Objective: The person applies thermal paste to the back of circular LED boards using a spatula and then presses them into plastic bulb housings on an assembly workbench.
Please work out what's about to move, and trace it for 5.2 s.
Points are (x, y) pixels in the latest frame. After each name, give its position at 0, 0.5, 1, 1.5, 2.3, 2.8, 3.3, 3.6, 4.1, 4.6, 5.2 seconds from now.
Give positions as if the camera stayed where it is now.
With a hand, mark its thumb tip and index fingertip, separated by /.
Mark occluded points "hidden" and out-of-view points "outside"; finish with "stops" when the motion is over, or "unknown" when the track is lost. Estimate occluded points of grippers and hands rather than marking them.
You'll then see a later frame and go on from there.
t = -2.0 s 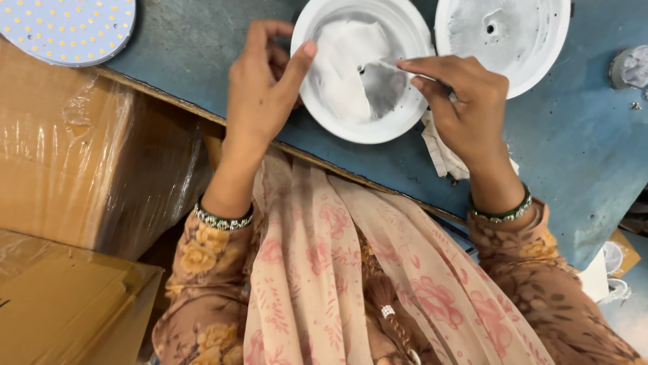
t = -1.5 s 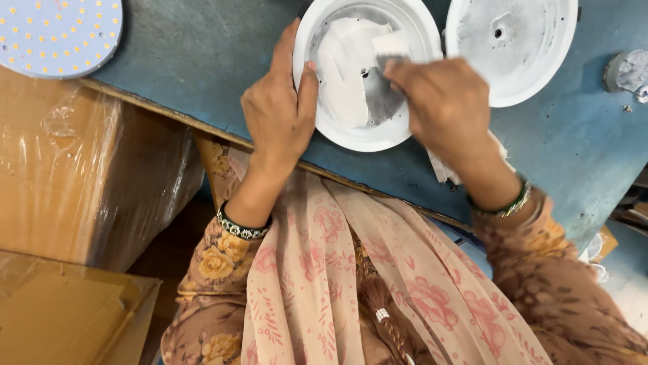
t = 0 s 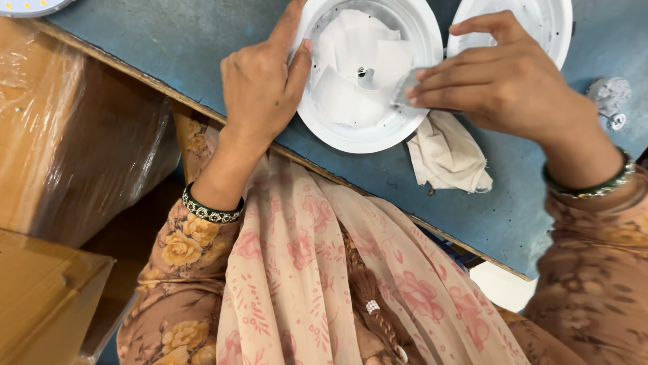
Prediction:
flat metal spatula: (409, 89) (345, 77) (375, 108) (395, 112) (446, 58) (377, 55) (413, 82) (410, 113) (374, 93) (444, 100) (425, 44)
left hand: (306, 45)/outside (309, 42)/outside (311, 43)/outside (309, 45)/outside (285, 46)/(271, 1) (284, 46)/outside (278, 47)/(258, 3) (239, 52)/(220, 16) (149, 53)/(139, 26) (197, 75)/(193, 49) (218, 79)/(214, 56)
right hand: (438, 99)/(415, 98) (371, 85)/(348, 87) (390, 116)/(378, 116) (410, 112)/(399, 116) (447, 59)/(443, 39) (394, 70)/(380, 65) (411, 85)/(413, 70) (420, 116)/(419, 100) (394, 100)/(388, 81) (453, 113)/(458, 102) (428, 78)/(421, 64)

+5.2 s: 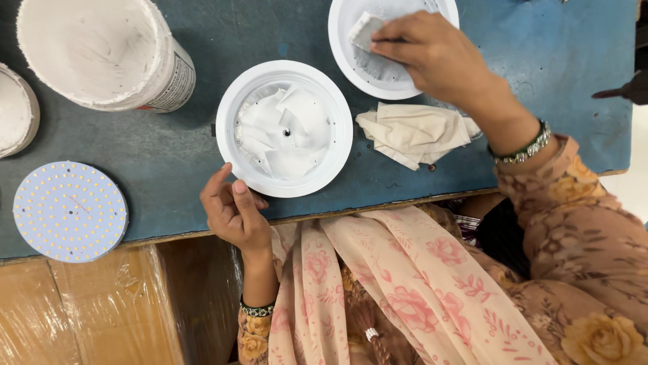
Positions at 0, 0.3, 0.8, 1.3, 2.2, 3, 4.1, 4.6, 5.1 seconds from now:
flat metal spatula: (369, 32) (390, 51) (368, 85) (353, 86) stops
left hand: (238, 181)/(227, 167) (240, 179)/(229, 166) (217, 187)/(206, 174) (181, 186)/(167, 178) (194, 210)/(180, 204) (172, 207)/(171, 205) (253, 213)/(232, 219) (288, 207)/(262, 211) (289, 203)/(261, 209)
right hand: (393, 54)/(377, 49) (419, 70)/(399, 63) (358, 139)/(369, 75) (399, 176)/(417, 146) (392, 157)/(413, 135) (405, 190)/(406, 190) (390, 243)/(391, 237) (344, 246)/(341, 254) (410, 119)/(444, 76)

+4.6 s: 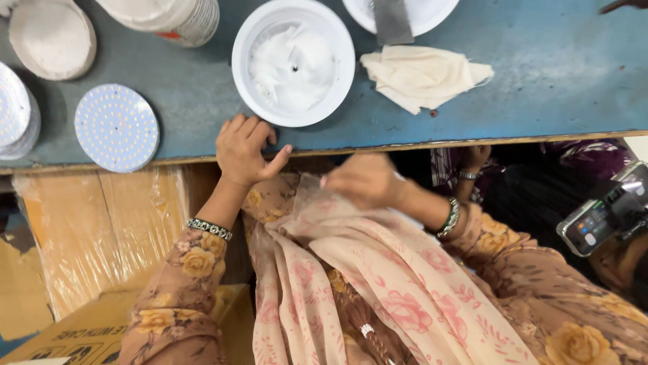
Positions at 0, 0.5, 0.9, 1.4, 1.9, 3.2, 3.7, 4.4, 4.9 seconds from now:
flat metal spatula: (393, 20) (393, 20) (393, 20) outside hidden hidden hidden outside outside
left hand: (289, 144)/(266, 144) (291, 140)/(265, 143) (290, 142)/(266, 144) (289, 140)/(266, 142) (286, 138)/(267, 141) (287, 137)/(266, 143) (283, 138)/(261, 144) (256, 103)/(254, 118) (234, 63)/(200, 60)
right hand: (336, 180)/(331, 184) (411, 68)/(444, 21) (407, 61)/(436, 13) (416, 9)/(406, 3) outside unknown

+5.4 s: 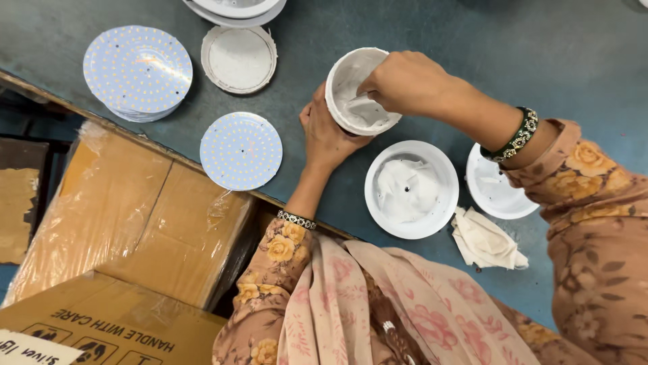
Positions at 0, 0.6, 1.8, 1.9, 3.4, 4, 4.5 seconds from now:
flat metal spatula: (367, 99) (368, 104) (389, 80) (397, 74) (413, 88) (335, 237) (352, 264)
round LED board: (241, 151) (241, 151) (241, 151) (241, 151) (253, 146) (303, 191) (289, 191)
white thermal paste tub: (362, 92) (363, 93) (352, 97) (353, 96) (371, 160) stops
left hand: (379, 130)/(335, 79) (377, 130)/(329, 83) (372, 127)/(316, 75) (371, 127)/(315, 76) (212, 166)/(217, 99) (278, 258)/(269, 141) (269, 243)/(246, 150)
right hand: (376, 97)/(361, 93) (372, 104)/(361, 98) (398, 74)/(387, 65) (404, 70)/(394, 58) (420, 88)/(409, 70) (361, 235)/(342, 242) (372, 258)/(358, 266)

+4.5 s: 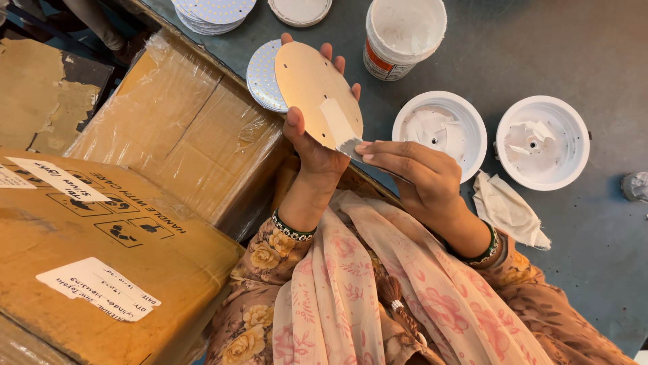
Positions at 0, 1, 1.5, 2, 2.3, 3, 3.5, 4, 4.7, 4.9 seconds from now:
flat metal spatula: (367, 157) (390, 105) (384, 127) (368, 107) (357, 161) (389, 131) (412, 119) (390, 129) (377, 148) (376, 165)
round LED board: (318, 97) (372, 142) (365, 134) (364, 129) (348, 123) (369, 145) (379, 152) (377, 149) (376, 145) (371, 143)
left hand: (293, 113)/(288, 45) (346, 168)/(382, 116) (347, 149)/(351, 80) (339, 145)/(345, 67) (317, 149)/(330, 61) (348, 175)/(364, 79) (363, 189)/(372, 87) (361, 183)/(368, 87) (358, 177)/(361, 86) (345, 176)/(357, 85)
right hand: (386, 158)/(373, 155) (402, 110)/(392, 100) (393, 135)/(385, 123) (395, 125)/(385, 112) (391, 173)/(375, 167) (418, 143)/(412, 131) (421, 124)/(418, 110) (401, 144)/(400, 132) (398, 164)/(393, 150) (396, 178)/(389, 167)

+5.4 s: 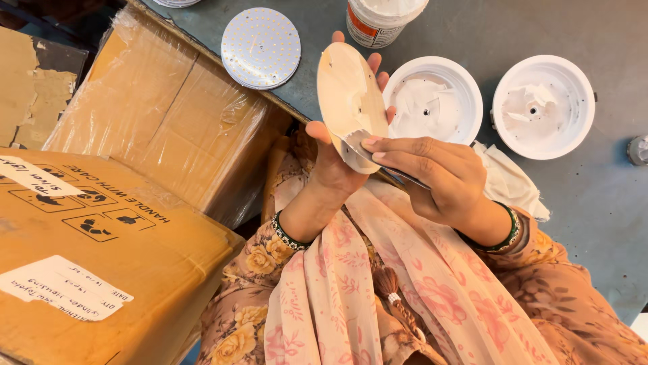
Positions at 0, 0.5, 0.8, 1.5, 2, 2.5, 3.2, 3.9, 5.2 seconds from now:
flat metal spatula: (370, 150) (373, 174) (383, 85) (365, 162) (384, 90) (372, 113) (359, 163) (376, 110) (427, 95)
round LED board: (352, 106) (340, 102) (350, 109) (342, 102) (345, 111) (346, 105) (309, 90) (333, 97) (367, 118)
left hand: (312, 136)/(336, 47) (298, 116)/(319, 41) (308, 127)/(340, 42) (299, 118)/(329, 34) (295, 120)/(350, 46) (304, 112)/(346, 44) (246, 87)/(304, 33) (286, 106)/(328, 40) (331, 141)/(373, 52)
right hand: (388, 162)/(381, 150) (389, 181)/(386, 172) (418, 101)/(408, 87) (392, 171)/(384, 157) (414, 98)/(409, 84) (401, 127)/(392, 115) (396, 162)/(390, 156) (399, 124)/(392, 113) (446, 107)/(445, 95)

